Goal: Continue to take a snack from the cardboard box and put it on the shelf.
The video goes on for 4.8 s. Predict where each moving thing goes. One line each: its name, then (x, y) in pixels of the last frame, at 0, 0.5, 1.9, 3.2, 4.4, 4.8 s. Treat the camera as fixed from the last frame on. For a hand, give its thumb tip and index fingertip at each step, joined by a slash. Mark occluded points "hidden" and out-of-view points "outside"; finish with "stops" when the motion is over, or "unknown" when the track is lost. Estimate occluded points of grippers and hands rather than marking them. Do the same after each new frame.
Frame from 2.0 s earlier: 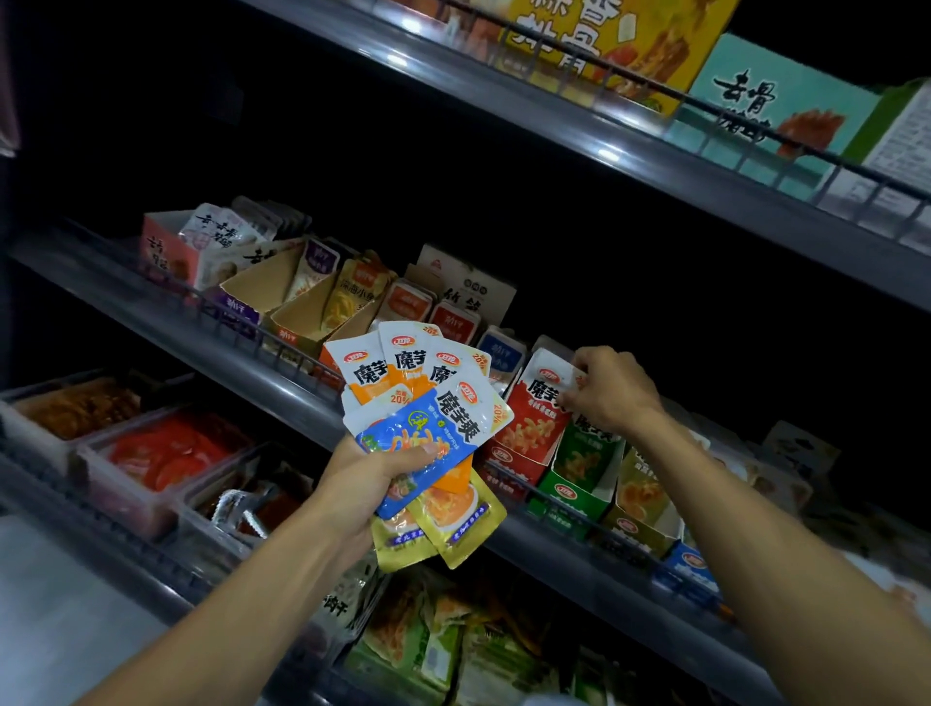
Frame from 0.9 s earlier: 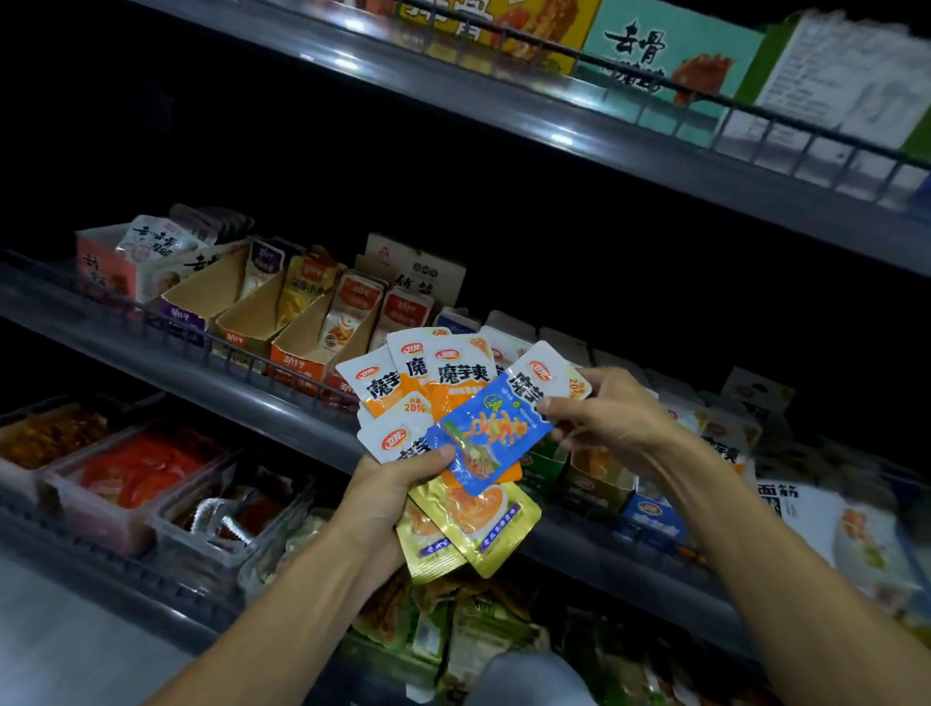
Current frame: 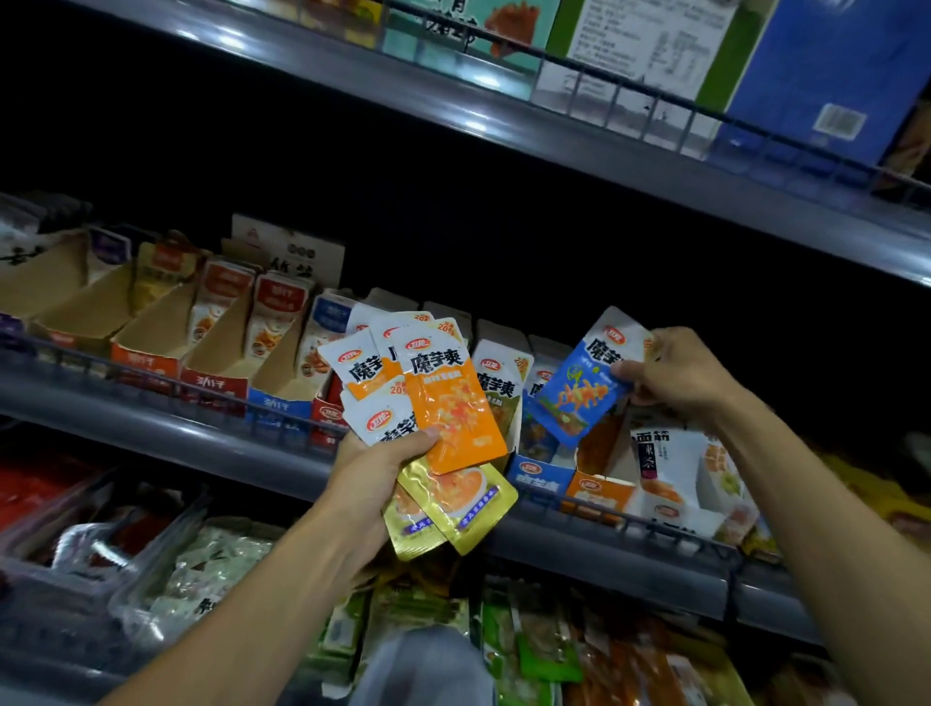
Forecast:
blue snack packet: (589, 378) (548, 410) hidden hidden (550, 404) (550, 404)
bunch of orange snack packets: (439, 396) (442, 396) (490, 437) (448, 386) (385, 404) (367, 420)
bunch of gold snack packets: (433, 489) (432, 489) (411, 544) (332, 486) (331, 498) (317, 518)
left hand: (441, 435)/(420, 408) (436, 433)/(422, 408) (438, 509)/(444, 471) (364, 444)/(367, 428) (340, 426)/(341, 404) (357, 455)/(349, 421)
right hand: (608, 365)/(617, 366) (565, 386)/(579, 389) (488, 411)/(492, 385) (478, 358)/(458, 350) (389, 362)/(393, 347) (370, 373)/(379, 355)

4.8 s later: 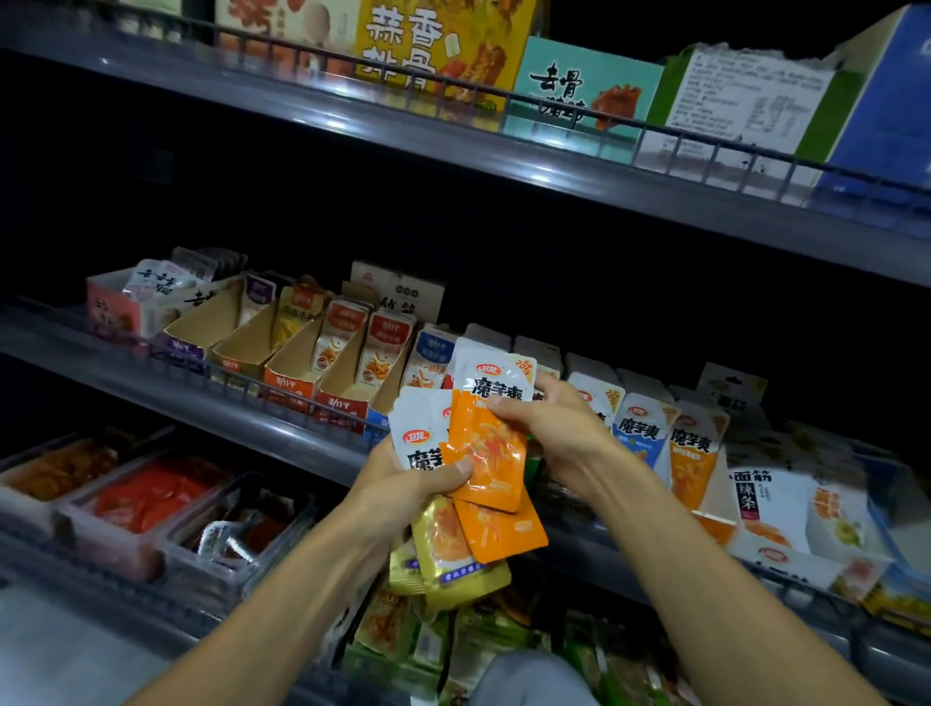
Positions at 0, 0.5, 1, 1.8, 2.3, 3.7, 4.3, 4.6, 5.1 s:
bunch of orange snack packets: (490, 440) (553, 429) (639, 483) (718, 461) (697, 466) stops
bunch of gold snack packets: (441, 524) (525, 517) (616, 549) (659, 514) (644, 515) (598, 505) (585, 525) (608, 482) (636, 412)
left hand: (476, 470)/(464, 441) (538, 452)/(509, 425) (634, 497)/(603, 455) (666, 488)/(647, 463) (654, 494)/(635, 465) (577, 455)/(571, 458) (595, 561)/(598, 505) (592, 514)/(582, 490) (575, 478)/(562, 448)
right hand: (483, 399)/(488, 384) (567, 406)/(608, 365) (666, 473)/(667, 448) (727, 453)/(739, 413) (698, 450)/(710, 420) (595, 479)/(602, 441) (591, 505)/(596, 480) (616, 474)/(624, 449) (644, 402)/(655, 374)

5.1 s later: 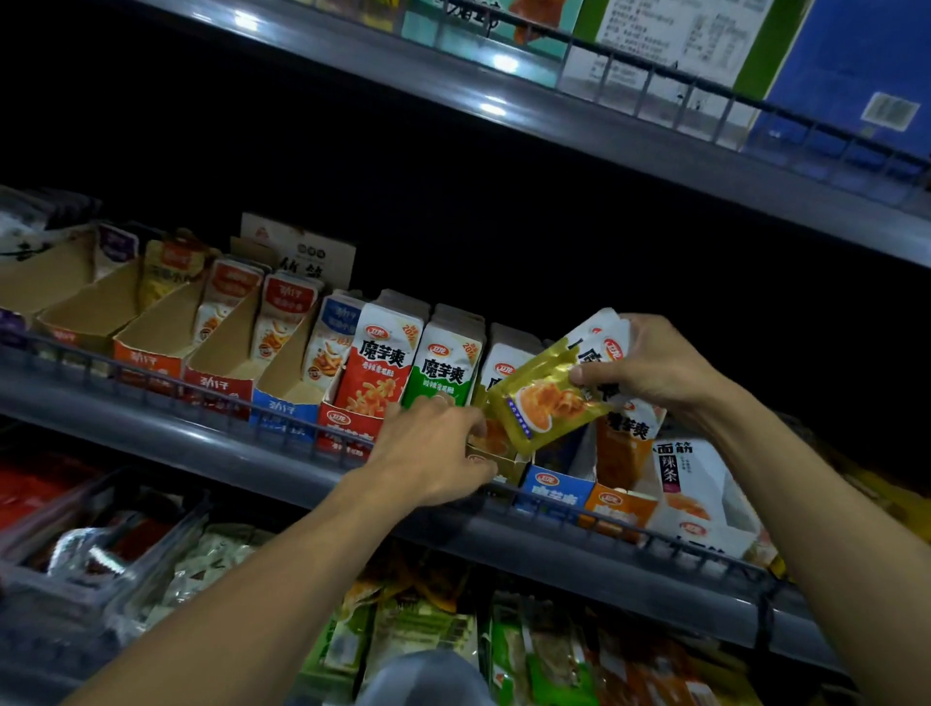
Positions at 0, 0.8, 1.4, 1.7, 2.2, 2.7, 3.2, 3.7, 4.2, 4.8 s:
bunch of gold snack packets: (557, 386) (499, 405) stops
left hand: (494, 461)/(482, 428) (484, 450)/(476, 431) (405, 435)/(388, 426) (188, 515)/(157, 505) outside unknown
right hand: (569, 375)/(581, 344) (502, 402)/(514, 344) (420, 366)/(440, 338) (202, 392)/(224, 360) outside unknown

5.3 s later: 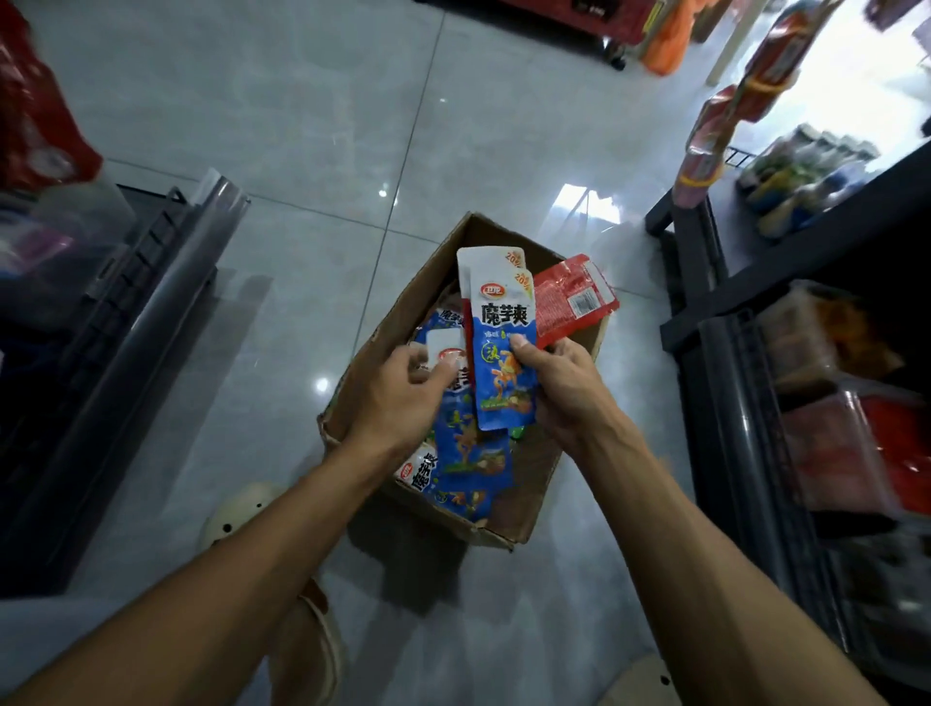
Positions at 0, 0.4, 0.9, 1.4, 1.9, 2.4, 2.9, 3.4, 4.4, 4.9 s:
blue snack packet: (389, 412) (389, 412) (389, 412) (400, 400) (538, 393) (913, 524) hidden hidden hidden hidden
bunch of gold snack packets: hidden hidden hidden hidden (521, 320) (816, 399) outside hidden hidden hidden
blue snack packet: (502, 339) (421, 378) (318, 376) (321, 369) (413, 351) (767, 357) outside hidden hidden hidden
red snack packet: (567, 301) (462, 308) (353, 309) (360, 306) (448, 265) (882, 252) hidden hidden hidden hidden
red snack packet: (468, 328) (402, 427) (298, 422) (304, 417) (387, 404) hidden hidden hidden hidden hidden
blue snack packet: (465, 415) (387, 448) (283, 435) (286, 430) hidden hidden hidden hidden hidden hidden
left hand: (452, 359)/(449, 359) (416, 345)/(415, 341) (326, 345)/(313, 336) (329, 342)/(319, 328) (419, 309)/(406, 305) (905, 409)/(853, 372) unknown
right hand: (506, 339)/(498, 334) (433, 369)/(431, 370) (432, 387)/(462, 378) (414, 385)/(429, 380) (554, 347)/(549, 323) (913, 426)/(927, 398) unknown

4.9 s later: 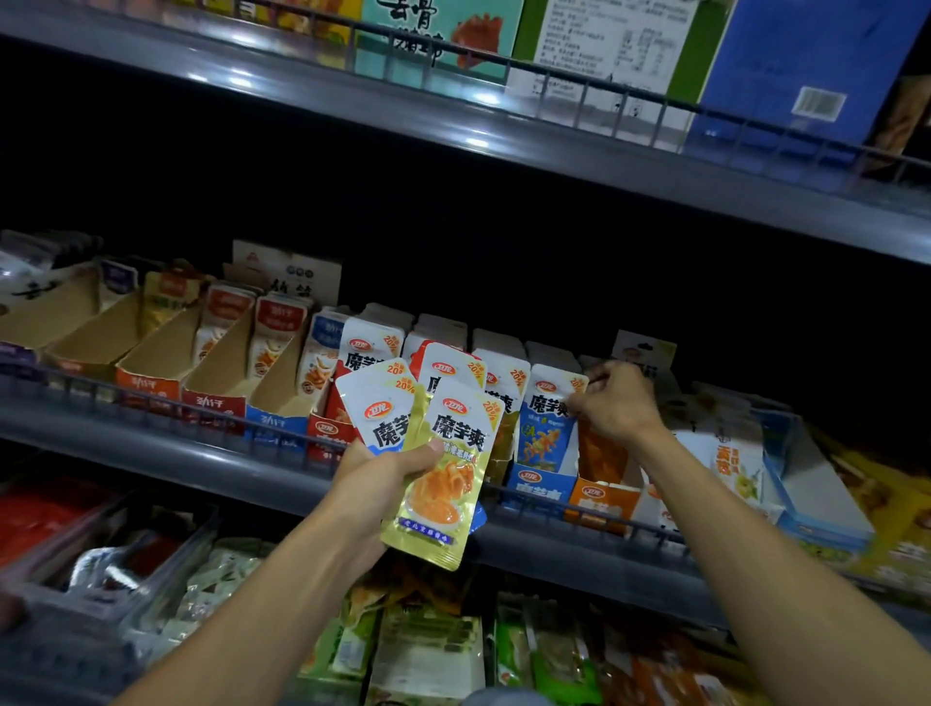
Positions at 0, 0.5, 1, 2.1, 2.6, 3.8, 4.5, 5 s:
blue snack packet: (547, 421) (543, 440) (543, 440) (543, 440) (543, 440) hidden hidden hidden
bunch of gold snack packets: (445, 463) (459, 468) (465, 454) (491, 400) (480, 412) (480, 381) stops
blue snack packet: (384, 416) (392, 423) (394, 495) (363, 486) (362, 507) (436, 455) (593, 391) (549, 418)
red snack packet: (420, 360) (438, 363) (434, 375) (399, 391) (407, 406) (405, 395) (457, 409) (469, 413)
red snack packet: hidden hidden (351, 434) (317, 431) (321, 438) (365, 498) (420, 491) (421, 496)
left hand: (446, 448)/(429, 427) (469, 464)/(445, 435) (422, 433)/(426, 426) (385, 428)/(390, 429) (387, 448)/(392, 447) (395, 476)/(392, 458) (448, 455)/(442, 445) (454, 470)/(446, 456)
right hand: (564, 397)/(580, 385) (495, 415)/(522, 356) (485, 422)/(505, 372) (497, 389)/(517, 357) (492, 396)/(509, 353) (474, 399)/(484, 402) (613, 372)/(618, 364) (563, 392)/(574, 392)

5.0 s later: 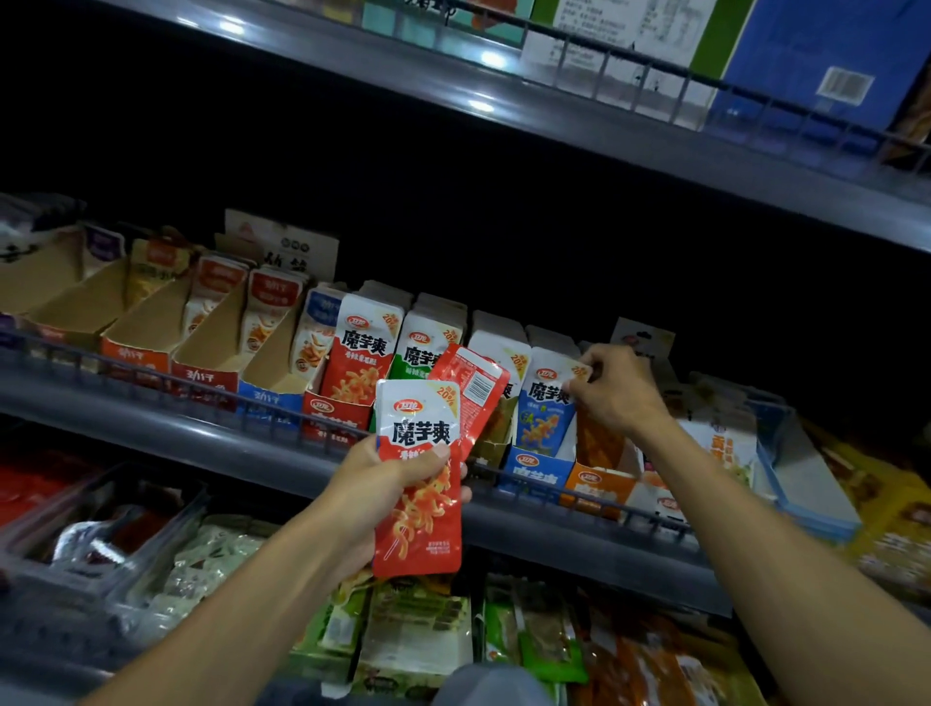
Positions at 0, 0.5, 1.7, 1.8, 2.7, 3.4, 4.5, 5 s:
blue snack packet: (548, 403) (528, 398) (528, 398) (528, 398) (528, 398) (528, 398) (528, 398) hidden
red snack packet: (470, 395) (469, 405) (331, 460) (340, 460) (348, 423) (357, 347) stops
red snack packet: (419, 477) (418, 492) (264, 466) (271, 468) (339, 415) (349, 349) (357, 340) (357, 340)
blue snack packet: hidden (381, 420) hidden hidden (272, 462) (246, 454) (308, 457) (519, 413)
left hand: (454, 452)/(445, 438) (455, 478)/(438, 455) (305, 411)/(316, 419) (281, 389)/(309, 420) (316, 451)/(317, 426) (281, 429)/(280, 430) (332, 458)/(339, 437) (484, 474)/(483, 466)
right hand: (563, 377)/(574, 377) (506, 379)/(510, 380) (346, 405)/(366, 366) (349, 408)/(371, 374) (381, 401)/(391, 386) (362, 334)/(384, 305) (332, 397)/(349, 382) (552, 384)/(562, 381)

